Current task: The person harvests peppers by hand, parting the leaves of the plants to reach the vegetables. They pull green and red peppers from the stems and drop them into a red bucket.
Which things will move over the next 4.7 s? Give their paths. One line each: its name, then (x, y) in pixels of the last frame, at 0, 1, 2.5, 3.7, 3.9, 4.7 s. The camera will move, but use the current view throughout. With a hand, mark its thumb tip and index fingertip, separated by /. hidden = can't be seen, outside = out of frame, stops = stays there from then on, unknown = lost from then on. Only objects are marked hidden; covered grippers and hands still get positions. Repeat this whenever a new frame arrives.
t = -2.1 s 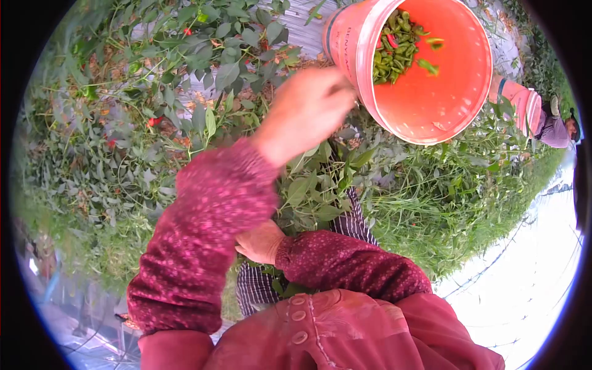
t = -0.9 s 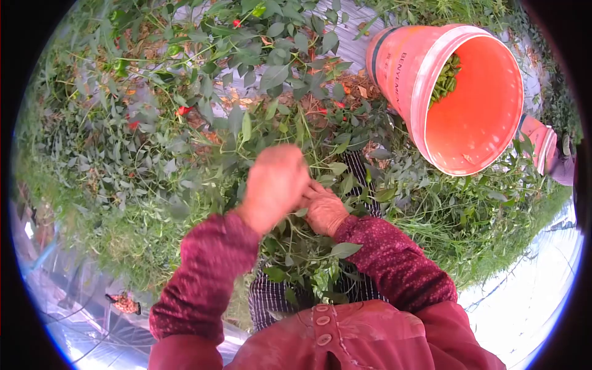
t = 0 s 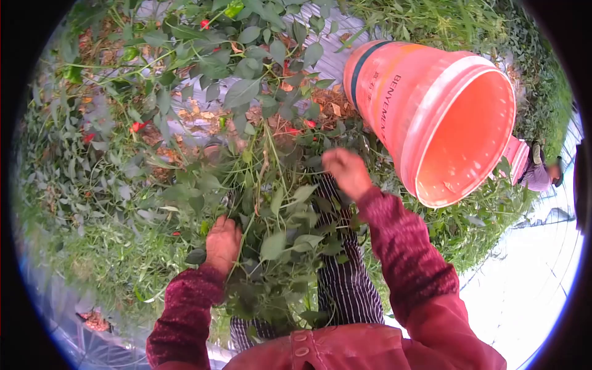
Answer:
leafy pepper plant: (273, 227) (274, 218) (234, 257) stops
leafy pepper plant: (227, 65) (227, 65) (171, 48) (136, 88) (133, 84) (147, 98)
handful of mostly red peppers: hidden hidden (255, 174) (169, 124) (251, 200) (209, 166)
left hand: (237, 228)/(233, 226) (247, 202)/(240, 201) (169, 89)/(169, 79) (146, 125)/(147, 107) (130, 116)/(142, 93) (160, 125)/(162, 104)
right hand: (328, 162)/(325, 157) (326, 166)/(322, 159) (258, 139)/(244, 144) (171, 122)/(186, 137) (210, 183)/(198, 188) (183, 162)/(195, 170)

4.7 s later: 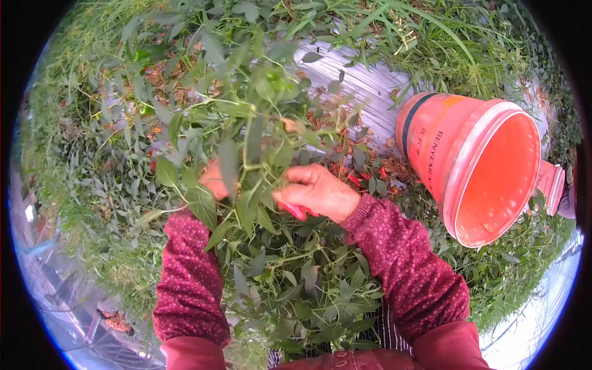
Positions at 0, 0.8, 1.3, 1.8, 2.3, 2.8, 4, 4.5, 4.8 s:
leafy pepper plant: (231, 143) (191, 128) (196, 119) (172, 129) (188, 118) (242, 138) (182, 150) (211, 146) (219, 141)
handful of mostly red peppers: (296, 209) (268, 173) (300, 209) (282, 207) (226, 259) (306, 178) (335, 173) (288, 182) (264, 200)
left hand: (243, 169)/(243, 150) (223, 154)/(219, 141) (213, 144)/(222, 135) (219, 134)/(223, 117) (216, 138)/(220, 115) (240, 155)/(256, 137) (179, 163)/(198, 154) (248, 137)/(258, 131) (224, 160)/(241, 148)
right hand: (276, 204)/(284, 211) (248, 147)/(243, 143) (294, 175)/(287, 182) (253, 207)/(252, 203) (232, 277)/(232, 264) (311, 169)/(307, 157) (334, 153)/(336, 137) (288, 189)/(286, 178) (275, 211)/(275, 202)

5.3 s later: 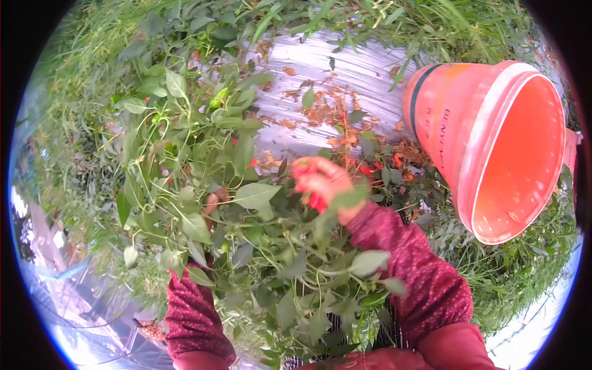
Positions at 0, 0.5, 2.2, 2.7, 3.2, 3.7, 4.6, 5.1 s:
leafy pepper plant: (301, 296) (301, 296) (321, 272) (321, 267) (303, 264) (291, 259) (286, 251) (272, 243)
leafy pepper plant: (190, 166) (191, 175) (242, 147) (222, 152) (218, 126) stops
handful of mostly red peppers: (311, 187) (507, 205) (488, 128) stops
handful of green and red peppers: hidden hidden hidden hidden (296, 174) (290, 176) (273, 171) (264, 168)
left hand: (193, 236)/(211, 215) (210, 221)/(219, 201) (270, 201)/(268, 194) (298, 171)/(297, 160) (281, 202)/(282, 182) (279, 175)/(283, 159) (289, 214)/(288, 189) (268, 149)/(270, 142)
right hand: (302, 178)/(295, 167) (548, 206)/(543, 170) (338, 204)/(338, 193) (283, 120)/(280, 79) (307, 215)/(291, 190) (297, 221)/(285, 198) (296, 217)/(287, 193) (284, 222)/(272, 203)

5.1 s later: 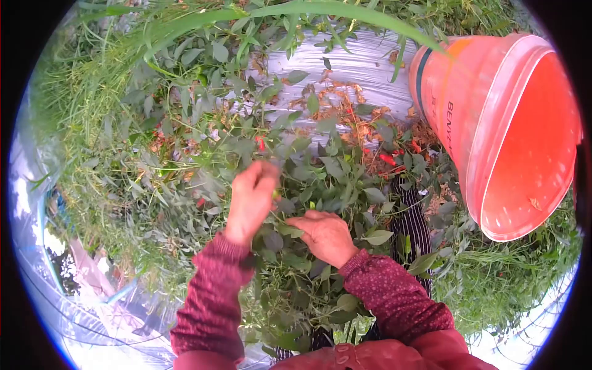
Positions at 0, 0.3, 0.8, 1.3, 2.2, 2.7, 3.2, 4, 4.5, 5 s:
leafy pepper plant: (301, 250) (303, 247) (304, 247) (295, 249) (309, 244) (288, 237) (286, 238) (292, 252) (293, 237) (278, 247)
leafy pepper plant: (222, 162) (222, 162) (222, 162) hidden hidden (197, 138) (189, 126) (200, 140) (192, 144) (190, 152)
handful of green and red peppers: (276, 194) (268, 186) (252, 169) (235, 151) hidden hidden hidden hidden (332, 197) (312, 208)
left hand: (274, 178)/(277, 169) (274, 138)/(267, 140) (258, 123)/(256, 132) (248, 127)/(249, 142) (257, 153)/(255, 144) (255, 161)/(254, 146) (254, 146)/(255, 136) (267, 146)/(265, 142) (269, 159)/(262, 155) (268, 171)/(261, 167)
right hand: (305, 236)/(291, 221) (304, 236)/(290, 218) (305, 234)/(293, 215) (306, 231)/(293, 216) (309, 232)/(295, 213) (304, 230)/(293, 213) (300, 221)/(289, 203) (320, 186)/(307, 171) (332, 175)/(315, 154) (298, 187)/(287, 174)

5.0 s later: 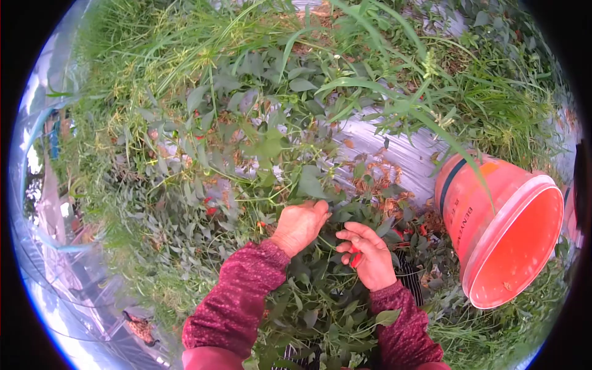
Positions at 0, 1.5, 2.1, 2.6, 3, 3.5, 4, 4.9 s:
leafy pepper plant: (268, 171) (244, 187) (250, 186) (248, 188) (253, 184) hidden hidden hidden
handful of green and red peppers: (355, 258) hidden (391, 260) (355, 265) (350, 270) (365, 266) (372, 261) (371, 254)
left hand: (325, 216)/(321, 211) (384, 257)/(396, 232) (200, 160)/(194, 160) (194, 174)/(200, 164) (228, 206)/(237, 198) (261, 185)/(261, 180) (261, 204)/(260, 195) (275, 106)/(275, 99)
right hand: (357, 239)/(348, 225) (403, 224)/(381, 212) (409, 250)/(400, 240) (367, 258)/(352, 236) (356, 265)/(342, 239) (379, 263)/(364, 237) (382, 258)/(371, 231) (380, 251)/(373, 226)

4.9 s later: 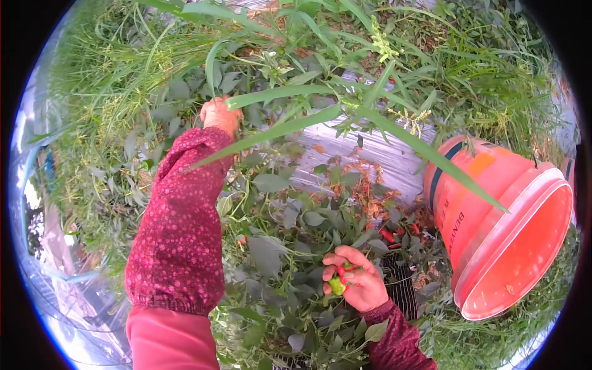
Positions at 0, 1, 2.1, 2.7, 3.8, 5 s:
handful of green and red peppers: (339, 280) (340, 279) (247, 276) (249, 298) (264, 288) (294, 311)
green peppers: hidden (178, 145) hidden (244, 239) (256, 261) (263, 246)
dark-leaved pepper branch: (208, 97) (198, 120) (188, 201) (210, 190) (211, 203) (238, 184)
left hand: (231, 120)/(231, 113) (189, 153)/(179, 136) (230, 255)/(213, 225) (245, 249)/(242, 230) (256, 268)/(261, 252) (263, 252)/(261, 231)
right hand: (350, 276)/(340, 249) (349, 274)/(341, 248) (230, 251)/(235, 240) (237, 299)/(244, 286) (256, 300)/(265, 282) (289, 319)/(290, 305)

